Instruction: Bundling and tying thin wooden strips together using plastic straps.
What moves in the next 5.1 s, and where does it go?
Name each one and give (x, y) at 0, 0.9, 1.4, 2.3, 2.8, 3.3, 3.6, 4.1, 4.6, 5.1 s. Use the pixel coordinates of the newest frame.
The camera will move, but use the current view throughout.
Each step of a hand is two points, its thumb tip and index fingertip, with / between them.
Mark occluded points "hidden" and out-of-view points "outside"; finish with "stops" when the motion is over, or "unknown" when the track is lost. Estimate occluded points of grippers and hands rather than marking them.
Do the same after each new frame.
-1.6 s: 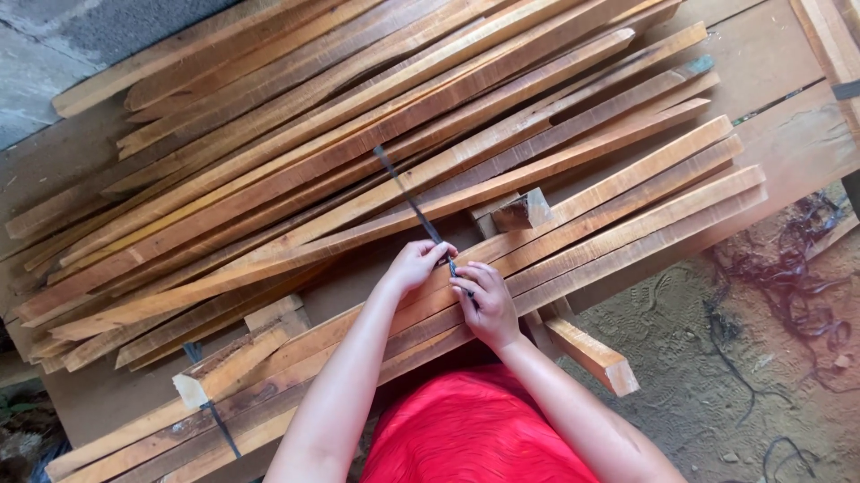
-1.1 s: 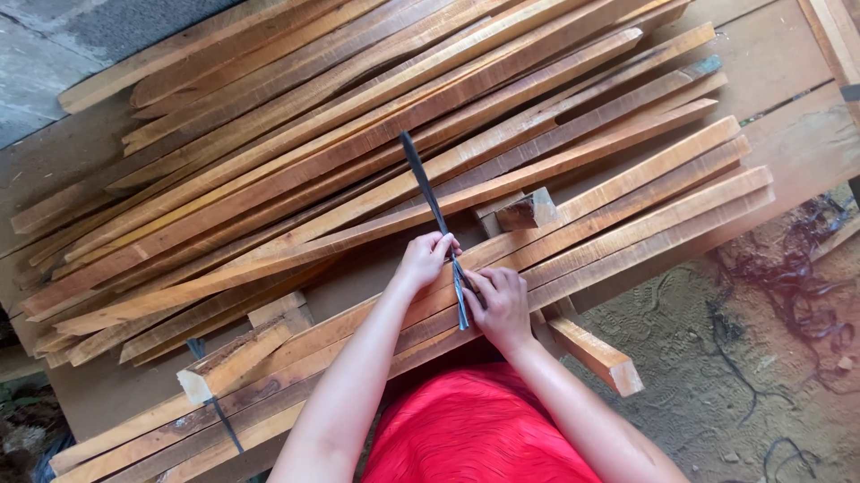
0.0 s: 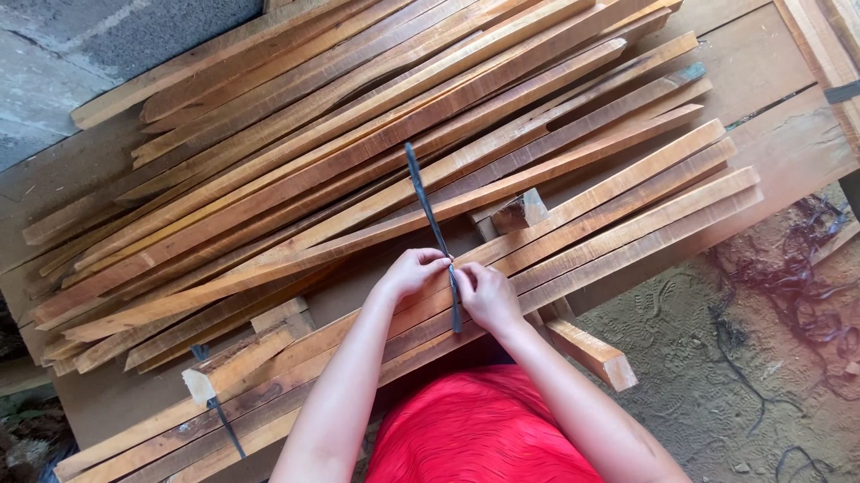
black plastic strap: (450, 263) (454, 257) (463, 250) (436, 233) (447, 247) (447, 250) (442, 240) (449, 256) stops
left hand: (447, 263)/(450, 262) (443, 250)/(442, 251) (441, 227)/(440, 224) (422, 223)/(427, 227) (449, 247)/(453, 242) (444, 242)/(448, 243) (440, 236)/(449, 241) (439, 227)/(447, 237) (451, 237)/(457, 256) (445, 233)/(452, 248)
right hand: (454, 277)/(462, 275) (466, 273)/(466, 273) (483, 297)/(472, 293) (443, 238)/(445, 245) (456, 225)/(455, 239) (457, 259)/(452, 259) (452, 244)/(447, 238) (466, 294)/(464, 294) (463, 282)/(456, 281) (463, 297)/(462, 294)

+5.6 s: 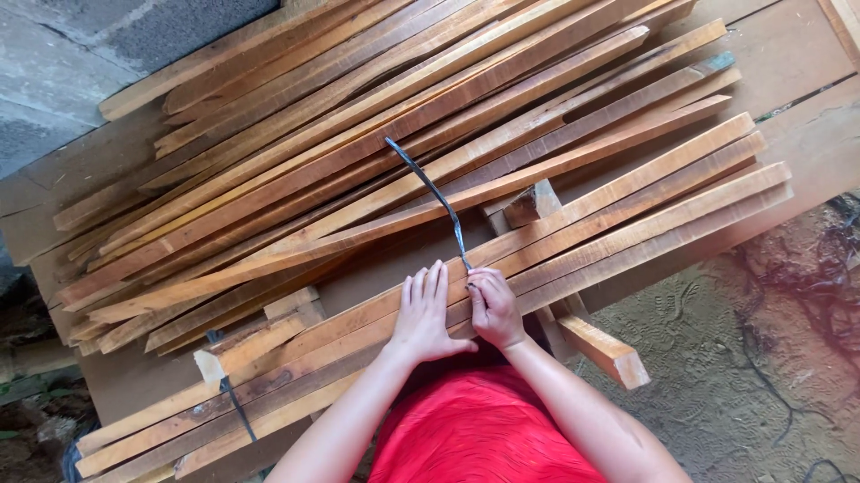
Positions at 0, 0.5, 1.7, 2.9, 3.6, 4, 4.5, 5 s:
bundle of thin wooden strips: (438, 306) (438, 319) (413, 308) stops
black plastic strap: (464, 255) (465, 259) (460, 252) (450, 235) (451, 239) (445, 227) (449, 249) (449, 249)
left hand: (472, 347)/(443, 264) (468, 334)/(448, 261) (456, 223)/(461, 235) (449, 224)/(456, 234) stops
right hand: (470, 286)/(469, 284) (468, 286)/(466, 281) (468, 277)/(465, 274) (459, 234)/(454, 249) (467, 248)/(457, 245) (449, 220)/(447, 222) (456, 274)/(455, 251) (460, 272)/(454, 264)

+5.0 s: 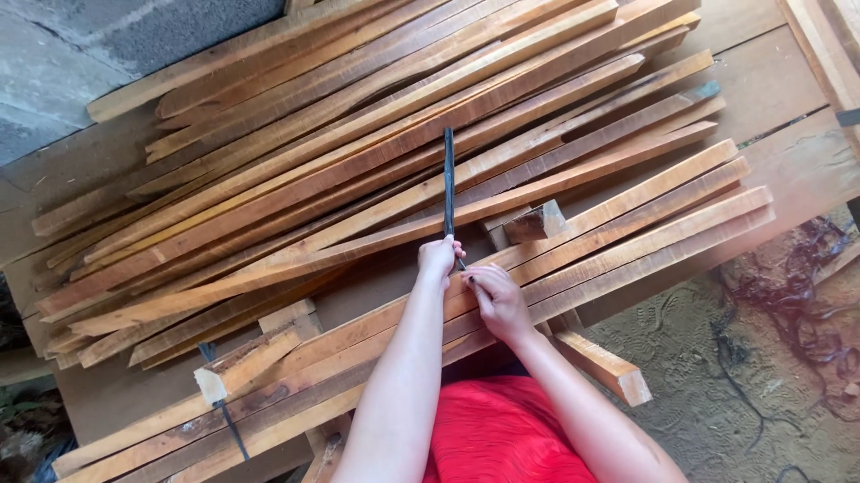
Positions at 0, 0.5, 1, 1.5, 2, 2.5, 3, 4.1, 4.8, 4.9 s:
black plastic strap: (457, 259) (445, 245) (461, 248) (466, 254) (465, 251) (469, 257) (468, 258) (465, 263) stops
left hand: (451, 234)/(461, 245) (435, 237)/(440, 236) (451, 257)/(457, 249) (458, 261)/(461, 256) (461, 259)/(462, 259) (462, 252)/(463, 257) (463, 250)/(463, 257) (463, 233)/(458, 237) stops
right hand: (472, 283)/(466, 275) (455, 250)/(455, 253) (464, 254)/(460, 254) (464, 251)/(463, 257) (466, 263)/(465, 258) (462, 268)/(476, 264) (456, 266)/(474, 263) (464, 281)/(473, 288) stops

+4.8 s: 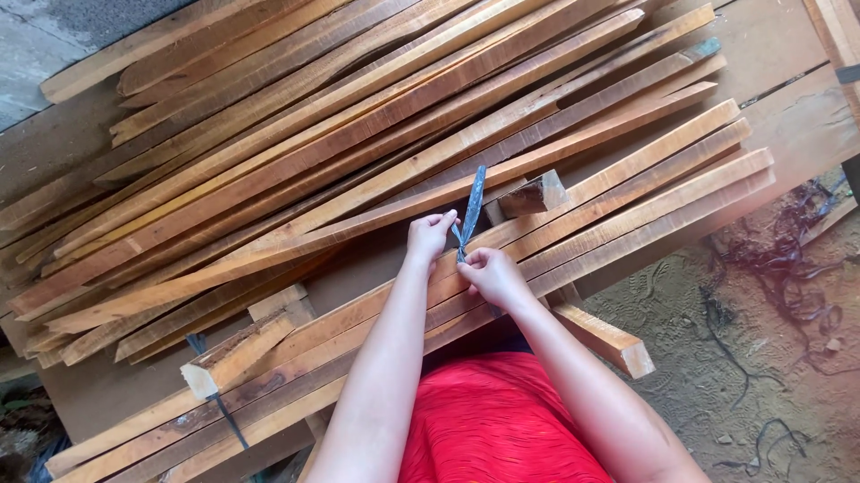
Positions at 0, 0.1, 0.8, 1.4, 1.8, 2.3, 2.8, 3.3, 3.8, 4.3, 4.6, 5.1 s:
right hand: (459, 265)/(465, 271) (460, 268)/(467, 271) (467, 248)/(466, 262) (460, 263)/(464, 271) (458, 260)/(460, 267) (467, 246)/(472, 249) (471, 240)/(471, 237) (464, 249)/(462, 248) (484, 244)/(480, 245) (474, 253)/(471, 258) (490, 248)/(480, 268) (465, 260)/(457, 271)

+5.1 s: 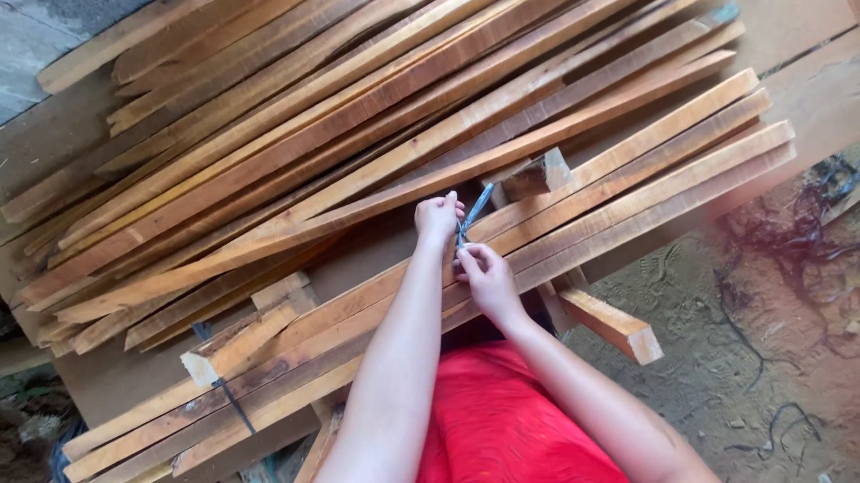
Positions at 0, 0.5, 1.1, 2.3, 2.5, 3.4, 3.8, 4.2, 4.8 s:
bundle of thin wooden strips: (446, 282) (446, 282) (446, 282) (446, 282) (446, 282) (446, 282) (409, 288) (414, 287) (405, 289)
left hand: (454, 193)/(460, 207) (446, 222)/(440, 220) (456, 243)/(459, 240) (434, 346)/(420, 288) (435, 340)/(419, 284) outside (212, 452)/(244, 405) (225, 446)/(253, 396) (276, 445)/(297, 424)
right hand: (465, 248)/(456, 258) (455, 217)/(458, 221) (446, 196)/(449, 201) (470, 326)/(456, 251) (470, 330)/(454, 255) (294, 406)/(275, 381) (215, 385)/(250, 345) (197, 398)/(248, 374) (311, 390)/(282, 369)

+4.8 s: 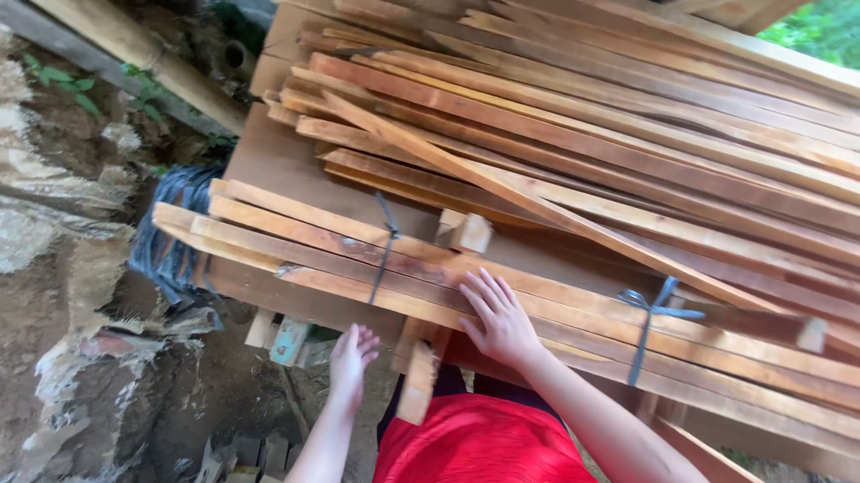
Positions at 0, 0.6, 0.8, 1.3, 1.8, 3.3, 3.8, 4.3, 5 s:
bundle of thin wooden strips: (511, 311) (514, 307) (513, 309) (506, 302) (504, 305) (510, 351) (517, 346) (533, 356) (515, 356)
black plastic strap: (650, 310) (650, 310) (650, 310) (650, 310) (645, 327) (623, 415) (631, 420) (656, 439) (657, 429)
left hand: (347, 328)/(362, 327) (496, 306)/(496, 314) (487, 303)/(490, 307) (487, 308)/(485, 310) (485, 343)/(490, 337) (729, 405)/(692, 393) (727, 410)/(690, 404) (724, 397)/(708, 385) (633, 393)/(623, 385)
right hand: (460, 322)/(461, 288) (540, 336)/(587, 296) (541, 336)/(587, 293) (534, 294)/(565, 291) (530, 316)/(565, 288) (681, 437)/(655, 414) (703, 421)/(657, 393) (664, 434)/(639, 447) (673, 386)/(669, 399)

